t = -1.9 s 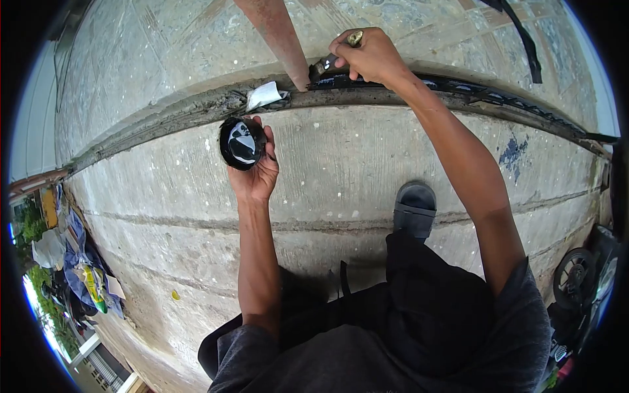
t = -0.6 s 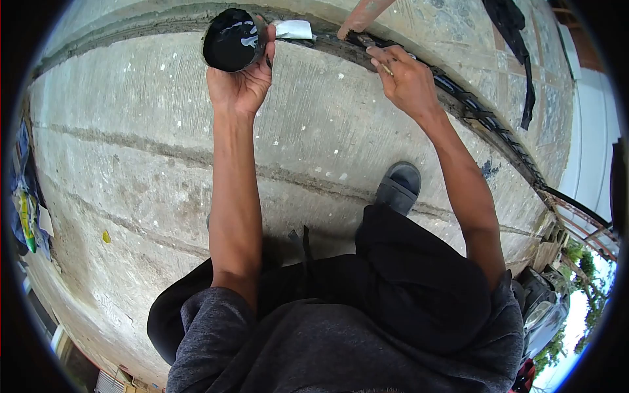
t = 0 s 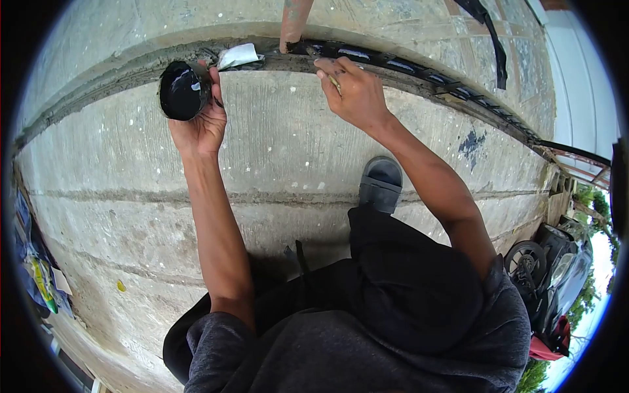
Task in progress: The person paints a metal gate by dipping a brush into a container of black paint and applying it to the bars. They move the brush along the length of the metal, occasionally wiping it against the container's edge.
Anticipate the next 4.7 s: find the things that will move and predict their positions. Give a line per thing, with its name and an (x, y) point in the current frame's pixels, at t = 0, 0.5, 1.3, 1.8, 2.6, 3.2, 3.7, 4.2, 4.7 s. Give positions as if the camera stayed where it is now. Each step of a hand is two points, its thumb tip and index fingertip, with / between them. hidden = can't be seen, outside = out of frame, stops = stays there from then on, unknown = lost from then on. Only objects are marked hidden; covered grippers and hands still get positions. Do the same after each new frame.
small round container of black paint: (185, 90) (192, 88) (199, 88) (203, 89) (168, 98) (185, 102) (240, 80) (262, 85) (275, 69)
paintbrush with gold-tipped handle: (320, 63) (336, 75) (354, 78) (384, 62) (387, 115) (360, 59) (377, 54) (292, 91) (312, 98)
left hand: (171, 87)/(187, 66) (177, 84)/(194, 61) (186, 84)/(205, 60) (189, 85)/(210, 62) (160, 96)/(177, 70) (174, 97)/(193, 76) (212, 73)/(248, 58) (222, 83)/(257, 67) (244, 64)/(277, 51)
right hand: (323, 75)/(319, 64) (338, 89)/(334, 77) (355, 83)/(352, 71) (387, 58)/(385, 55) (405, 113)/(392, 110) (367, 59)/(362, 55) (385, 59)/(381, 46) (308, 110)/(294, 92) (337, 126)/(311, 112)

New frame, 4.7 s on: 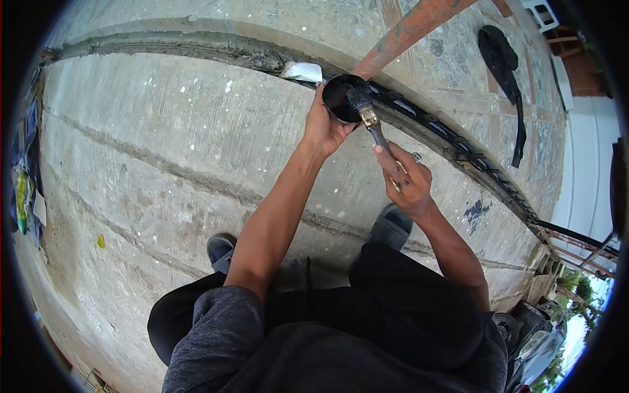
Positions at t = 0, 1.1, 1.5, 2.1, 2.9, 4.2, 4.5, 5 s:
small round container of black paint: (346, 98) (282, 95) (277, 95) (282, 97) (319, 108) (288, 101) (280, 99) (275, 98)
paintbrush with gold-tipped handle: (377, 136) (375, 103) (378, 99) (383, 98) (356, 115) (373, 99) (357, 110) (358, 100)
left hand: (322, 84)/(352, 84) (256, 89)/(287, 80) (253, 90)/(281, 81) (268, 87)/(290, 81) (284, 94)/(320, 91) (260, 97)/(289, 88) (250, 95)/(279, 85) (247, 96)/(274, 84)
right hand: (386, 165)/(378, 146) (375, 117)/(374, 106) (379, 111)/(379, 98) (386, 116)/(381, 101) (356, 119)/(355, 110) (379, 104)/(380, 93) (355, 113)/(354, 104) (356, 105)/(356, 98)

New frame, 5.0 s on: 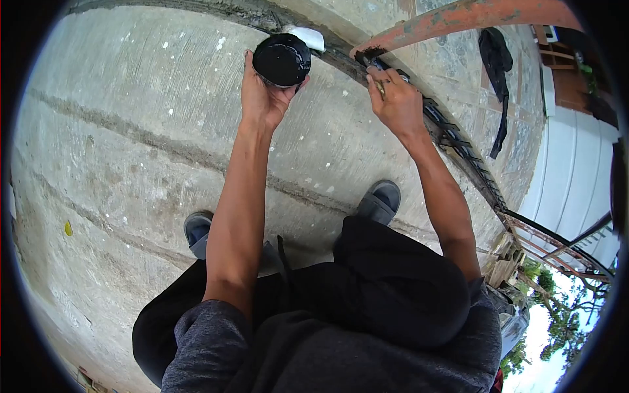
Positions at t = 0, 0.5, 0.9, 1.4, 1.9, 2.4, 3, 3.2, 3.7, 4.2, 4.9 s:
small round container of black paint: (281, 60) (282, 61) (284, 63) (343, 38) (302, 40) hidden hidden hidden hidden hidden hidden
paintbrush with gold-tipped handle: (374, 75) (410, 82) (419, 66) (454, 72) (455, 90) (408, 46) hidden hidden hidden hidden hidden
left hand: (249, 54)/(281, 45) (256, 50)/(289, 46) (270, 50)/(296, 48) (333, 28)/(358, 32) (289, 29)/(319, 28) unknown
right hand: (371, 80)/(373, 73) (415, 88)/(419, 80) (427, 63)/(421, 64) (463, 74)/(455, 72) (467, 89)/(458, 85) (428, 48)/(416, 41) unknown

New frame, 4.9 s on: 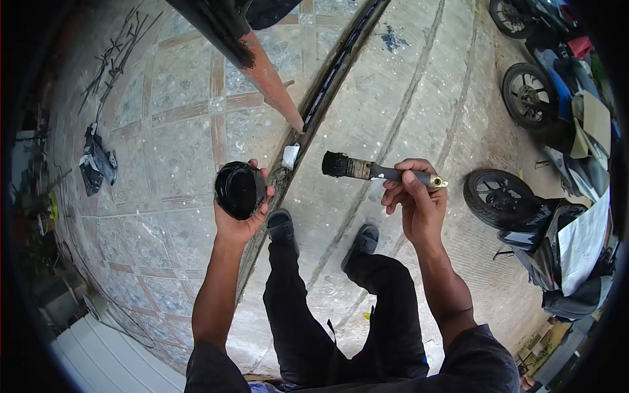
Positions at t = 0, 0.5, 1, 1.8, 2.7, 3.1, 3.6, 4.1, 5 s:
small round container of black paint: (241, 190) (286, 163) (289, 160) (287, 146) (261, 164) (262, 166) (265, 167) (260, 178) (262, 177)
paintbrush with gold-tipped handle: (381, 172) (304, 172) (310, 162) (296, 159) (300, 144) (305, 146) (327, 141) (325, 139) (310, 148)
left hand: (224, 173)/(253, 157) (270, 150)/(292, 150) (273, 149)/(295, 150) (273, 137)/(291, 138) (247, 157)/(265, 155) (249, 158)/(268, 157) (254, 158)/(273, 158) (251, 167)/(268, 166) (250, 166)/(270, 164)
right hand: (411, 172)/(400, 166) (306, 176)/(303, 170) (317, 161)/(315, 157) (304, 170)/(291, 161) (303, 151)/(299, 145) (309, 152)/(303, 146) (326, 144)/(327, 138) (326, 137)/(325, 137) (313, 149)/(312, 145)

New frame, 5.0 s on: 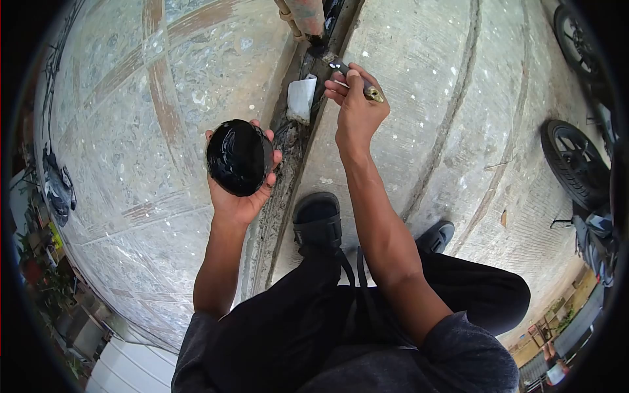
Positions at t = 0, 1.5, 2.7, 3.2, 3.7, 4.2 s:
small round container of black paint: (240, 157) (233, 157) (295, 110) (293, 103) (266, 116) (246, 133)
paintbrush with gold-tipped handle: (346, 72) (312, 79) (352, 143) (391, 70) (365, 48) (383, 31)
left hand: (208, 137)/(254, 121) (196, 142)/(237, 128) (253, 88)/(307, 84) (268, 86)/(309, 79) (239, 98)/(283, 85) (223, 116)/(262, 97)
right hand: (354, 72)/(349, 66) (316, 89)/(305, 77) (352, 167)/(347, 145) (398, 73)/(393, 64) (365, 47)/(360, 42) (384, 27)/(374, 24)

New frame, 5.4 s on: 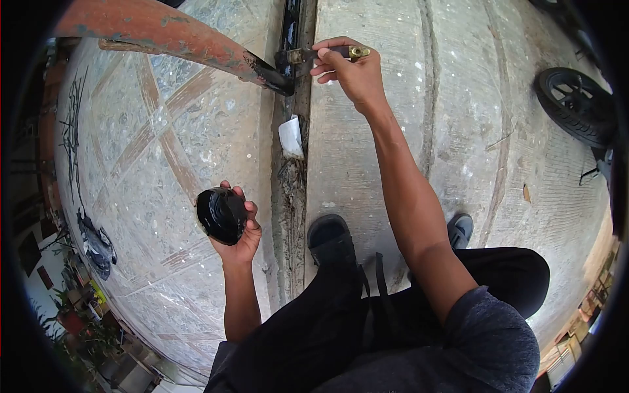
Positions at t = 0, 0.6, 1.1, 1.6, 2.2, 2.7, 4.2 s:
small round container of black paint: (222, 215) (221, 219) (220, 219) (220, 200) (231, 192) (248, 171) (244, 152)
paintbrush with gold-tipped handle: (321, 54) (306, 81) (315, 74) (292, 111) (265, 130) (232, 195) (242, 106)
left hand: (208, 209)/(222, 182) (202, 211)/(222, 186) (206, 213)/(221, 186) (193, 197)/(217, 174) (202, 195)/(226, 174) (216, 169)/(242, 151) (216, 156)/(242, 138)
right hand: (320, 53)/(314, 53) (305, 76)/(299, 72) (313, 75)/(308, 70) (292, 114)/(290, 97) (269, 136)/(259, 129) (235, 203)/(231, 186) (252, 113)/(233, 108)

